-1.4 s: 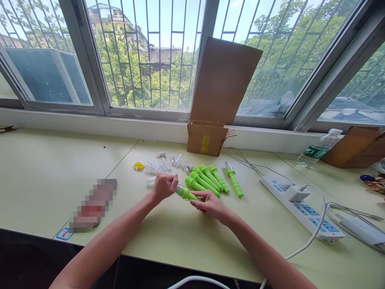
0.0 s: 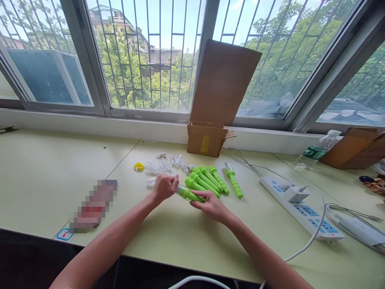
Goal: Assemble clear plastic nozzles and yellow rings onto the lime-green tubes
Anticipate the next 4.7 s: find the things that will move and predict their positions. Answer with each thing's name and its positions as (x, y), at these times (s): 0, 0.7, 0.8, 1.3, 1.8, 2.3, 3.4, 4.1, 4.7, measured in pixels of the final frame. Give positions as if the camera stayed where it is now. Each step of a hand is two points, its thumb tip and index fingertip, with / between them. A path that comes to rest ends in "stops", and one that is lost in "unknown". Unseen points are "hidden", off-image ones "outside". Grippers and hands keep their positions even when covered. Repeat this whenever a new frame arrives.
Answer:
right hand: (190, 203)/(186, 196) (191, 207)/(187, 205) (189, 204)/(184, 199) (196, 194)/(192, 185) (189, 202)/(187, 192) (192, 207)/(187, 206) (193, 199)/(189, 189) (191, 207)/(187, 207) (189, 202)/(186, 195)

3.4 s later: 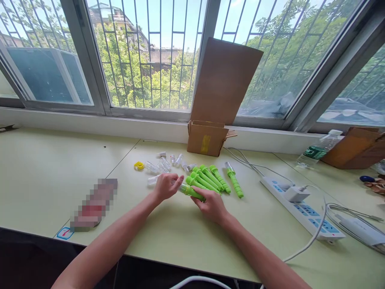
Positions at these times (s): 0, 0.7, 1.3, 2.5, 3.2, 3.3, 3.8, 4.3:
right hand: (193, 198)/(189, 188) (192, 206)/(188, 206) (190, 201)/(186, 195) stops

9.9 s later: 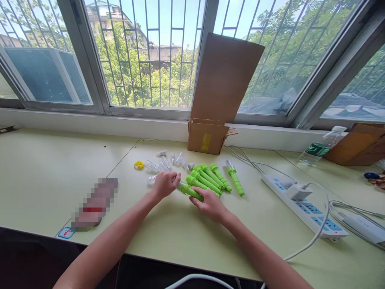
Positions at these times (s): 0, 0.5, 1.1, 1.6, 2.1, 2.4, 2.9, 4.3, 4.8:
lime-green tube: (194, 193) (193, 193) (194, 193) (195, 195) (195, 195) (201, 183) (220, 174) (224, 174) (228, 183)
clear plastic nozzle: (181, 186) (181, 186) (181, 187) (183, 189) (183, 190) (186, 176) (207, 155) (217, 165) (214, 165)
left hand: (180, 175)/(175, 185) (180, 175)/(175, 185) (181, 175)/(175, 185) (182, 176)/(175, 189) (181, 179)/(176, 188) (182, 176)/(179, 164) (181, 177)/(181, 169) (180, 182)/(178, 174) (181, 183)/(178, 175)
right hand: (191, 199)/(187, 192) (192, 199)/(187, 191) (192, 199)/(188, 191) (190, 201)/(195, 203) (191, 199)/(195, 201) (201, 187)/(201, 177) (220, 177)/(220, 168) (222, 179)/(224, 179) (220, 179)/(222, 182)

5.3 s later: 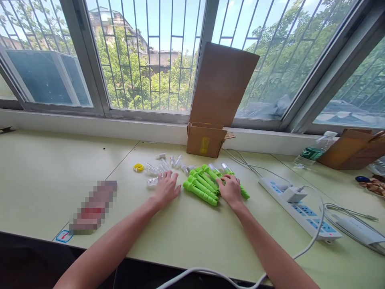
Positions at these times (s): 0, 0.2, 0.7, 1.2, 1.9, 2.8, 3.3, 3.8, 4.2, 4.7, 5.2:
lime-green tube: (215, 177) (217, 170) (208, 177) (194, 190) (194, 191) (194, 196) stops
left hand: (179, 186)/(178, 178) (180, 186)/(178, 178) (182, 184)/(180, 173) (181, 190)/(184, 184) (181, 190)/(184, 187) (180, 192)/(184, 188) stops
right hand: (218, 179)/(219, 180) (221, 174)/(222, 174) (217, 178)/(213, 181) (200, 188)/(200, 195) (195, 192)/(201, 198) (192, 197)/(202, 205) (192, 197)/(202, 206) (192, 196)/(200, 205) stops

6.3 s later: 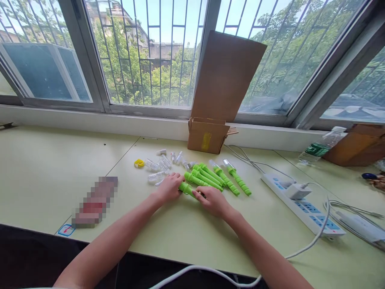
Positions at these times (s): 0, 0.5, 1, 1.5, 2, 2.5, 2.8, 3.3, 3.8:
left hand: (181, 189)/(185, 184) (181, 189)/(184, 184) (181, 190)/(185, 184) (181, 190)/(184, 184) (180, 179)/(180, 175) (151, 160)/(148, 157) (145, 160)/(143, 159) (141, 165)/(145, 160) (152, 156)/(156, 151)

